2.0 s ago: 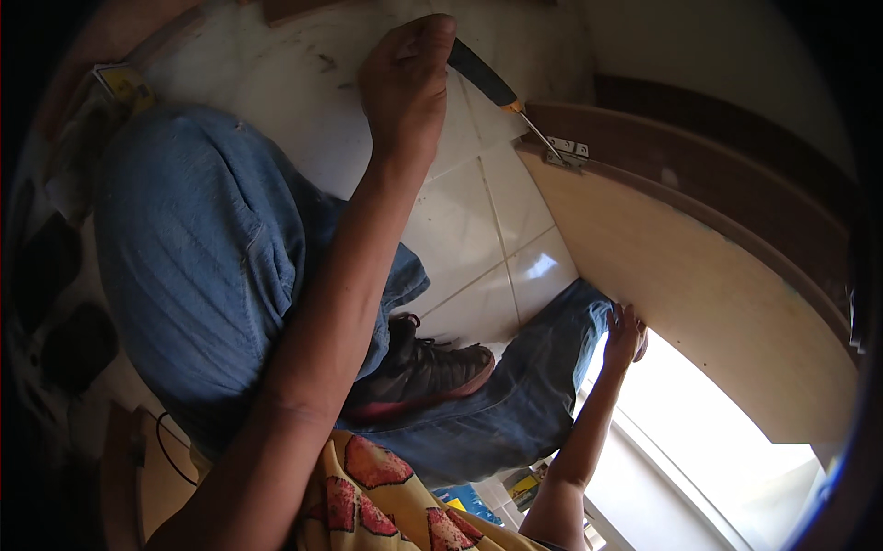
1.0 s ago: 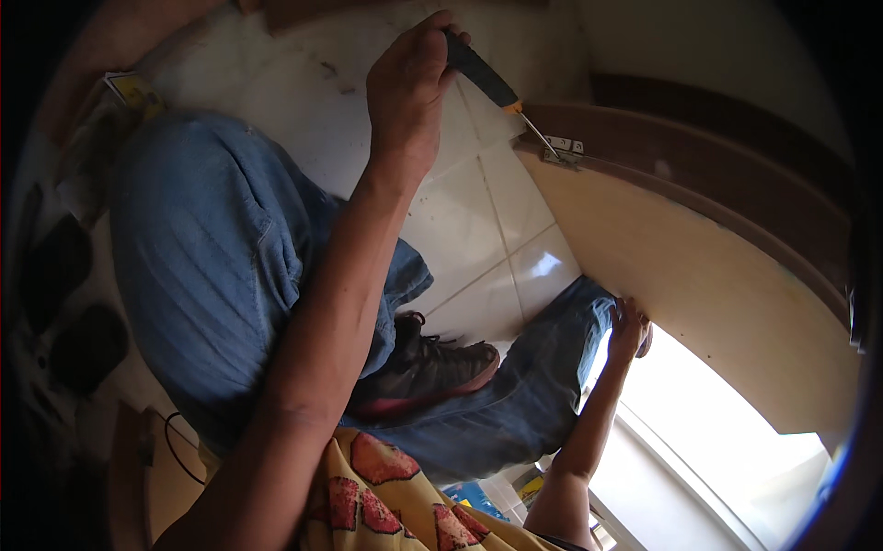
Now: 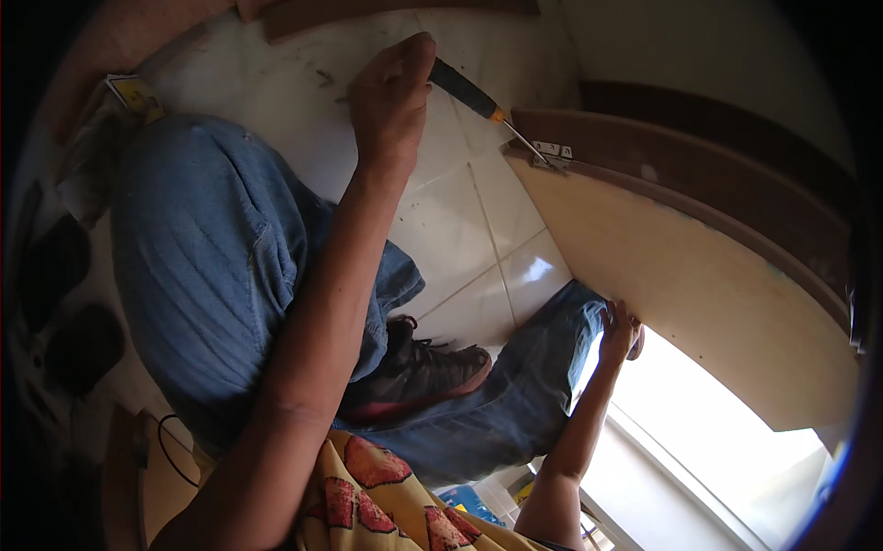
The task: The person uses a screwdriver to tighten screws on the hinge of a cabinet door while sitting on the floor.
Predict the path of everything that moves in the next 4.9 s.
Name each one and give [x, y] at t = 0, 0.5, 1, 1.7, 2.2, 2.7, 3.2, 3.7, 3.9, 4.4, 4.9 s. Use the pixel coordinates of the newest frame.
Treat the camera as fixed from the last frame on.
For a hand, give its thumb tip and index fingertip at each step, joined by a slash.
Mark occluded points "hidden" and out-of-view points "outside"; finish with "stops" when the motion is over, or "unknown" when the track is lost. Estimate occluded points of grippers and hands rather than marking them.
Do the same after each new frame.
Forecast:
black and orange screwdriver: [480, 102] [490, 98] [489, 103] [479, 103] [484, 104] [481, 113] [489, 112] [473, 115] [476, 120] [465, 129] [475, 131]
left hand: [436, 47]/[427, 39] [430, 42]/[439, 30] [446, 49]/[449, 38] [428, 58]/[428, 43] [439, 56]/[436, 39] [443, 62]/[430, 47] [459, 61]/[447, 62] [447, 92]/[436, 103] [452, 111]/[455, 96] [441, 141]/[442, 130] [471, 120]/[456, 131]

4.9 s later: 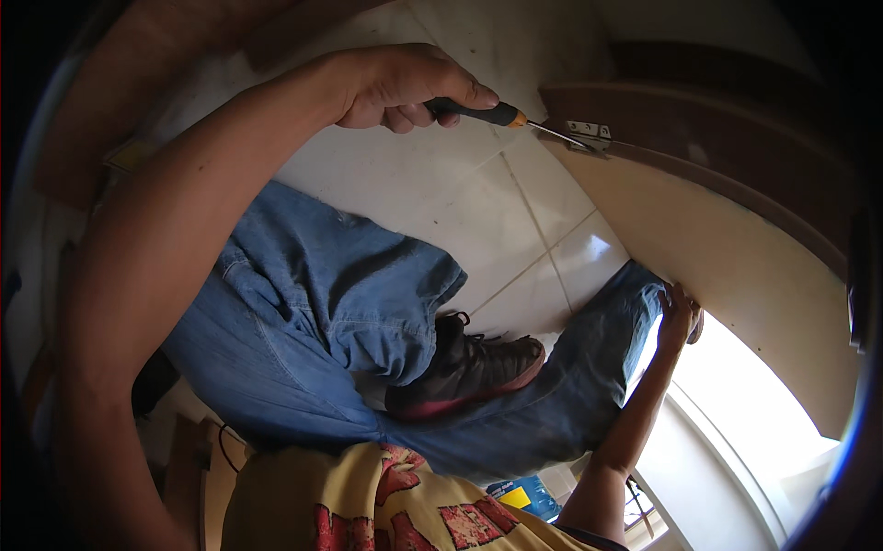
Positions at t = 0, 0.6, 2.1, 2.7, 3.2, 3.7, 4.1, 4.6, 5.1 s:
black and orange screwdriver: [499, 114] [501, 108] [479, 90] [481, 94] [484, 92] [484, 91] [482, 101] [487, 96] [494, 84]
left hand: [492, 104]/[481, 116] [493, 98]/[489, 101] [463, 94]/[474, 83] [467, 93]/[475, 92] [467, 89]/[473, 92] [465, 90]/[481, 85] [476, 96]/[477, 94] [488, 85]/[473, 78] [490, 67]/[474, 66]
right hand: [679, 285]/[688, 281] [678, 283]/[688, 278] [518, 139]/[497, 126] [505, 106]/[487, 103] [508, 106]/[489, 103] [507, 108]/[490, 102] [514, 101]/[507, 91] [498, 92]/[491, 88] [505, 82]/[497, 76]

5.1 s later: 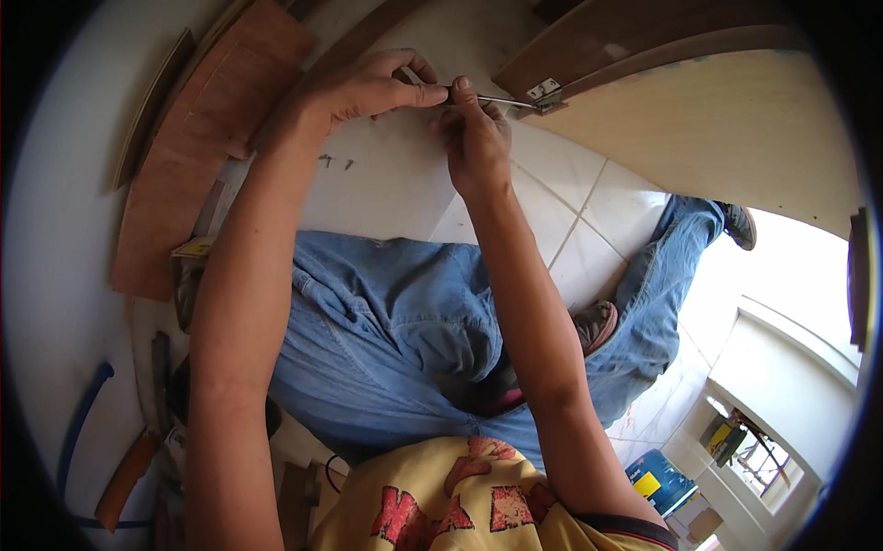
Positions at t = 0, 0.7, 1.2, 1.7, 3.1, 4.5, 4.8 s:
black and orange screwdriver: [450, 95] [457, 88] [443, 89] [457, 192] [525, 260] stops
left hand: [435, 85]/[427, 89] [429, 69]/[420, 75] [417, 61]/[414, 74] [520, 102]/[512, 100] [532, 103]/[516, 109] [527, 93]/[527, 109] [527, 100]/[527, 103]
right hand: [456, 89]/[453, 86] [460, 78]/[452, 78] [441, 78]/[436, 78] [446, 182]/[444, 184] [531, 250]/[524, 251] stops

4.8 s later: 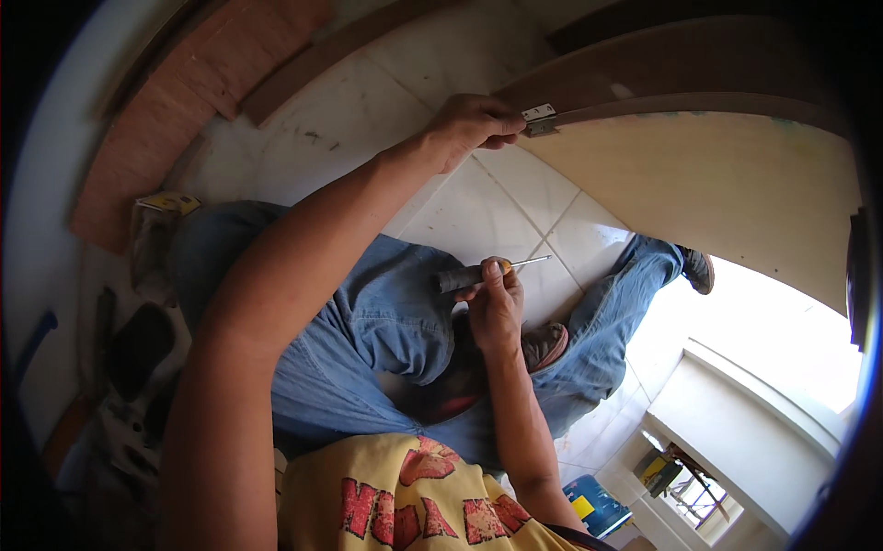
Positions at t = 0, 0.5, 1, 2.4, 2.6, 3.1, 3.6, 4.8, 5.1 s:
black and orange screwdriver: [487, 271] [481, 268] [471, 268] [444, 165] [466, 165] [448, 182] [420, 129] [428, 155] [445, 155]
small metal screw: hidden hidden hidden hidden hidden [536, 167] [531, 168] [511, 142] [520, 139]
left hand: [523, 122]/[522, 125] [520, 127]/[516, 130] [531, 140]/[526, 141] [528, 130]/[522, 134] [528, 138]/[522, 140] [492, 184]/[472, 189] [432, 128]/[438, 117] [420, 175]/[449, 151] [438, 176]/[461, 148]
right hand: [493, 263]/[486, 262] [475, 264]/[468, 256] [460, 266]/[458, 261] [434, 159]/[445, 157] [454, 159]/[460, 155] [458, 199]/[455, 189] [530, 172]/[532, 171] [517, 146]/[511, 140] [523, 142]/[517, 134]

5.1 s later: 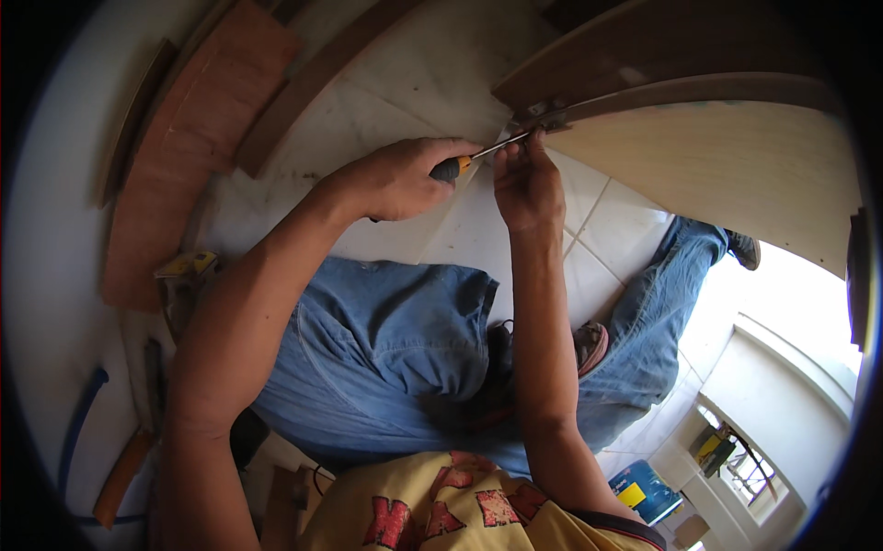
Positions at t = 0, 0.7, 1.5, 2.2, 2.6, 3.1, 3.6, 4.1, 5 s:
left hand: [449, 190]/[471, 153] [450, 185]/[473, 149] [453, 175]/[447, 174] [453, 174]/[451, 169] [458, 175]/[454, 187] [454, 174]/[450, 186] [434, 181]/[434, 164] [455, 187]/[444, 155] [445, 178]/[442, 158]
right hand: [540, 134]/[531, 127] [532, 139]/[523, 129] [525, 132]/[517, 125] [518, 131]/[514, 125] [524, 130]/[519, 128] [513, 131]/[508, 129] [511, 127]/[507, 123] stops

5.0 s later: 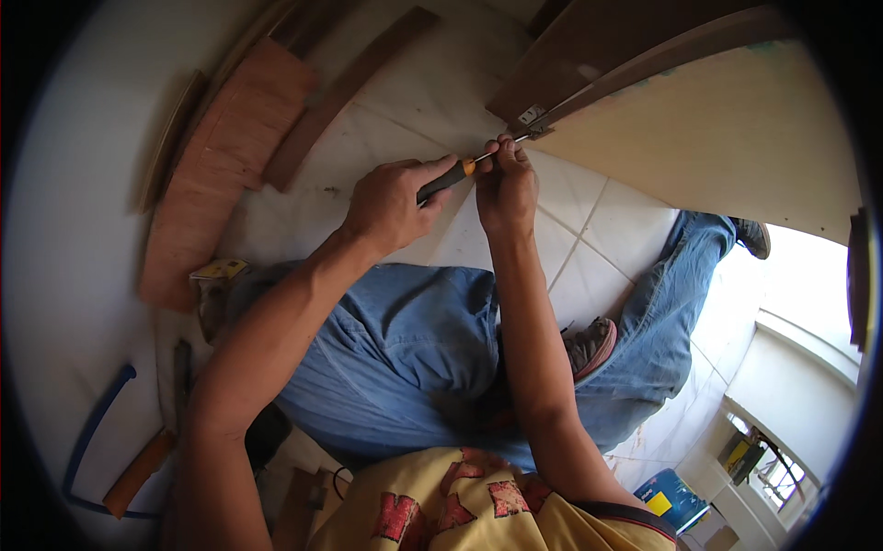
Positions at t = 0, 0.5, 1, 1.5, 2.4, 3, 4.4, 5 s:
black and orange screwdriver: [459, 171] [456, 158] [459, 163] [456, 163] [456, 157] [459, 157] [458, 162] [448, 143]
left hand: [452, 189]/[449, 171] [443, 178]/[445, 146] [448, 178]/[445, 166] [433, 169]/[436, 166] [436, 161]/[446, 159] [439, 177]/[446, 174] [448, 184]/[453, 151] [441, 159]/[430, 140]
right hand: [508, 140]/[502, 139] [505, 137]/[501, 137] [512, 139]/[507, 137] [517, 136]/[512, 135] [517, 135]/[512, 132] [523, 134]/[516, 129] [742, 207]/[742, 193] [738, 198]/[736, 191]

